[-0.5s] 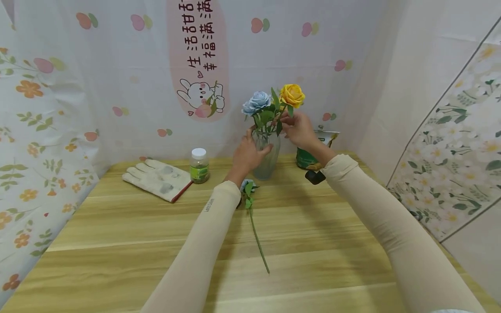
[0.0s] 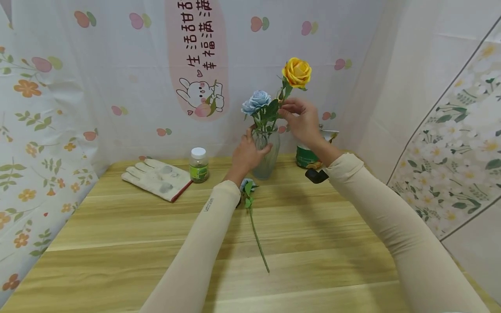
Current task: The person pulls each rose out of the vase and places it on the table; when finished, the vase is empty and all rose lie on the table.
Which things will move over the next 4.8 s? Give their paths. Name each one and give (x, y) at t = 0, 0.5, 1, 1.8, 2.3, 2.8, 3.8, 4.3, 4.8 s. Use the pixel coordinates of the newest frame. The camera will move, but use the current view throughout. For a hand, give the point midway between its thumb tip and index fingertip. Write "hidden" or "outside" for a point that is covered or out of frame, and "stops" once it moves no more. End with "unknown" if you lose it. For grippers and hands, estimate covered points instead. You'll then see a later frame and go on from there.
yellow rose: (283, 99) (284, 84) (295, 74) (289, 119) (281, 160) (277, 184) (274, 202) stops
right hand: (281, 107) (285, 94) (293, 90) (286, 133) (284, 173) (281, 196) (279, 210) (276, 210) (276, 213)

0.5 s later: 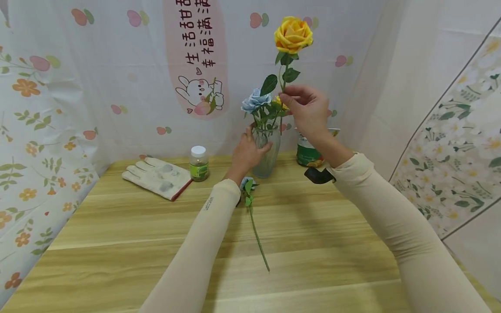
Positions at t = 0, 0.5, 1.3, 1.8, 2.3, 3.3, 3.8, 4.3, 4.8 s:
yellow rose: (283, 82) (294, 71) (289, 117) (281, 159) (277, 183) (274, 201) stops
right hand: (285, 91) (292, 88) (285, 132) (284, 172) (281, 195) (279, 208) (277, 209) (276, 211) (280, 208)

